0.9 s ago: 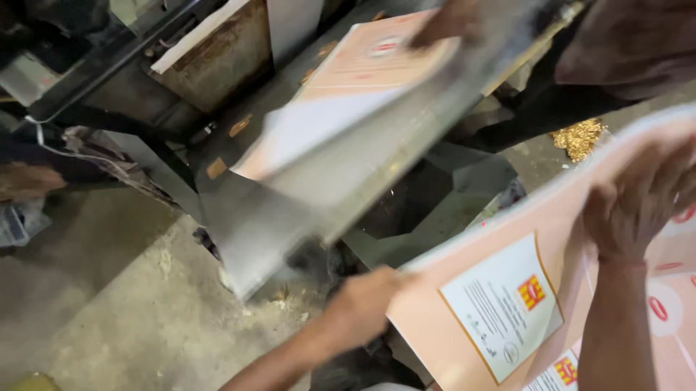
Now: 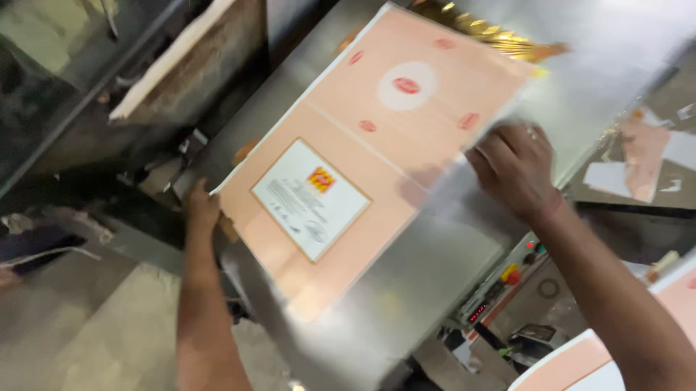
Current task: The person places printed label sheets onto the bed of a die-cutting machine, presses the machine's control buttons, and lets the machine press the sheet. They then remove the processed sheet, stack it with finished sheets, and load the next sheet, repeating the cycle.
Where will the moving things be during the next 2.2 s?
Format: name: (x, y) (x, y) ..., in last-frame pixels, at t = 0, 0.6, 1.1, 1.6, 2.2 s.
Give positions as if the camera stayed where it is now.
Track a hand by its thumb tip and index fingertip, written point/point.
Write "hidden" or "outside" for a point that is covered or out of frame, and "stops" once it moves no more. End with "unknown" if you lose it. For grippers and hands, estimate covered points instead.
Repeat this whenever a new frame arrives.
peach printed label sheet: (587, 369) (587, 369) (587, 369) outside (465, 199)
left hand: (221, 186)/(208, 167) (471, 341)/(465, 300) (486, 347)/(483, 310) outside (303, 224)/(309, 206)
right hand: (473, 153)/(482, 150) (550, 367)/(552, 364) (583, 336)/(583, 336) (675, 321)/outside (412, 135)/(422, 101)

